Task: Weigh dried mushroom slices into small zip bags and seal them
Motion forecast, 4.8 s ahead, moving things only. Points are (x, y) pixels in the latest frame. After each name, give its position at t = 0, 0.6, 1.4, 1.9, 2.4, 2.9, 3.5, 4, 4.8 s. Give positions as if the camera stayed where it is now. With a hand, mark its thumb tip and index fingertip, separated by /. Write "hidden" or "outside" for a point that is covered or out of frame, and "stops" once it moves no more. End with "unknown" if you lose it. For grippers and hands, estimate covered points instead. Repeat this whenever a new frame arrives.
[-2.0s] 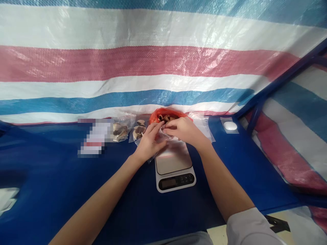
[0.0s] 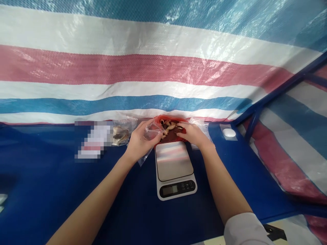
small clear zip bag: (150, 138) (150, 139) (153, 141) (153, 142) (154, 142) (154, 142) (156, 148) (157, 147) (162, 141)
dried mushroom slice: hidden hidden hidden hidden (174, 133) (171, 128) (164, 134) hidden hidden
left hand: (162, 134)/(157, 119) (162, 135)/(159, 120) (165, 136)/(161, 123) (165, 137)/(162, 125) (165, 137)/(163, 125) (165, 138)/(163, 125) (170, 144)/(169, 129) (170, 143)/(167, 125) (171, 145)/(167, 125)
right hand: (178, 133)/(173, 125) (177, 132)/(172, 127) (176, 129)/(174, 129) (175, 131)/(174, 129) (175, 132)/(174, 132) (175, 131)/(171, 128) (167, 137)/(162, 135) (165, 139)/(162, 136) (171, 134)/(174, 141)

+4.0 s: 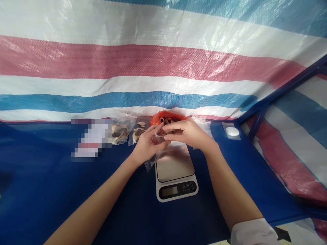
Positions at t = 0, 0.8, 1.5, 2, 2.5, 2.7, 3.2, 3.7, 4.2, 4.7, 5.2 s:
small clear zip bag: (156, 146) (162, 139) (155, 140) (154, 138) (156, 140) (155, 139) (156, 140) (157, 146) (158, 141) (158, 142) (154, 138)
dried mushroom slice: hidden hidden hidden hidden (173, 129) (173, 128) (174, 126) (163, 135) hidden hidden hidden
left hand: (170, 142)/(167, 123) (171, 143)/(167, 122) (165, 137)/(161, 123) (165, 137)/(161, 123) (166, 137)/(162, 123) (165, 137)/(162, 124) (166, 139)/(164, 126) (168, 143)/(170, 130) (168, 141)/(167, 126) (167, 141)/(166, 126) (162, 136)/(161, 123)
right hand: (165, 137)/(162, 134) (171, 132)/(174, 139) (175, 133)/(174, 132) (173, 134)/(172, 132) (174, 132)/(172, 130) (174, 131)/(171, 130) (174, 127)/(171, 125) (167, 137)/(163, 140) (172, 131)/(167, 132) (171, 132)/(170, 136) (181, 125)/(177, 125)

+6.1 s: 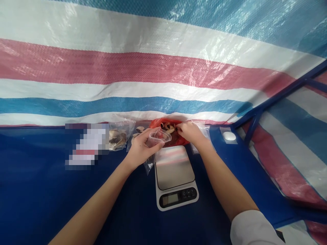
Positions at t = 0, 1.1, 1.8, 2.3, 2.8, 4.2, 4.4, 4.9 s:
dried mushroom slice: hidden (174, 131) (166, 140) (164, 142) hidden hidden hidden hidden
left hand: (165, 143)/(163, 130) (165, 144)/(164, 130) (169, 148)/(170, 134) (169, 149)/(169, 134) (165, 143)/(164, 133) stops
right hand: (180, 129)/(177, 130) (178, 129)/(175, 129) (170, 141)/(168, 145) (169, 145)/(165, 151) (180, 133)/(175, 132) (174, 132)/(173, 131) (174, 133)/(172, 130) (170, 134)/(171, 134)

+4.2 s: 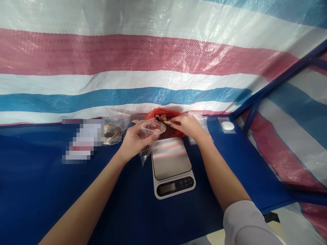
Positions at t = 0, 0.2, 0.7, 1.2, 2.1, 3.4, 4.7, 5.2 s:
small clear zip bag: (149, 137) (150, 137) (150, 136) (150, 137) (152, 143) (149, 138) (151, 144) (150, 143)
dried mushroom slice: hidden hidden hidden (168, 128) (157, 136) hidden hidden hidden
dried mushroom slice: hidden hidden hidden hidden hidden (170, 129) (158, 134) hidden
left hand: (160, 135)/(158, 126) (160, 136)/(158, 122) (160, 135)/(159, 124) (160, 135)/(158, 123) (164, 142)/(163, 126) (158, 134)/(154, 117) (165, 142)/(164, 125) (163, 139)/(159, 121)
right hand: (169, 124)/(169, 123) (170, 125)/(168, 123) (166, 126)/(168, 126) (169, 125)/(166, 124) (163, 135)/(162, 143) (172, 129)/(169, 131) (161, 134)/(158, 140) (160, 135)/(156, 136)

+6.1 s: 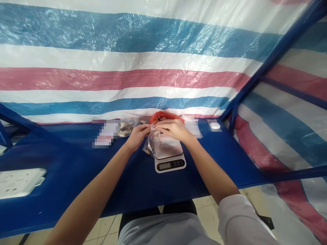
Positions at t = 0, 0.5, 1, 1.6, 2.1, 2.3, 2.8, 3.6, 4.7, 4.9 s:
small clear zip bag: (152, 142) (150, 138) (153, 138) (164, 137) (169, 141) stops
left hand: (154, 127)/(156, 127) (147, 124)/(148, 127) (152, 126)/(152, 129) (156, 130)/(157, 128) (161, 143)/(161, 135) (160, 142)/(160, 134) (150, 149)/(149, 139) (150, 150)/(150, 140) (152, 147)/(153, 139) (159, 146)/(161, 137)
right hand: (158, 128)/(153, 130) (158, 130)/(154, 128) (160, 128)/(158, 127) (173, 132)/(173, 133) (182, 136)/(182, 135) (183, 136)/(182, 135) (188, 143)/(186, 137) (188, 144)/(186, 137) (190, 139)/(187, 135) (186, 137)/(185, 134)

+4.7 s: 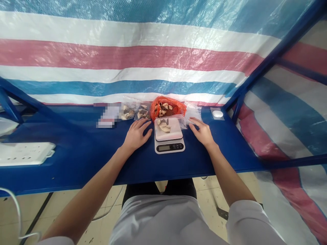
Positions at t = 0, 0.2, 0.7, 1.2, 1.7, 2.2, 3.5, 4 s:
left hand: (151, 130)/(153, 122) (158, 129)/(160, 121) (161, 130)/(164, 123) (164, 123)/(167, 119) (171, 108)/(172, 110) (167, 110)/(168, 113) (159, 111)/(159, 113) (158, 111)/(157, 113)
right hand: (190, 124)/(187, 120) (186, 122)/(185, 120) (182, 125)/(182, 123) (181, 122)/(180, 119) (177, 108)/(174, 109) (175, 106)/(174, 107) (174, 109)/(173, 111) (174, 109)/(174, 112)

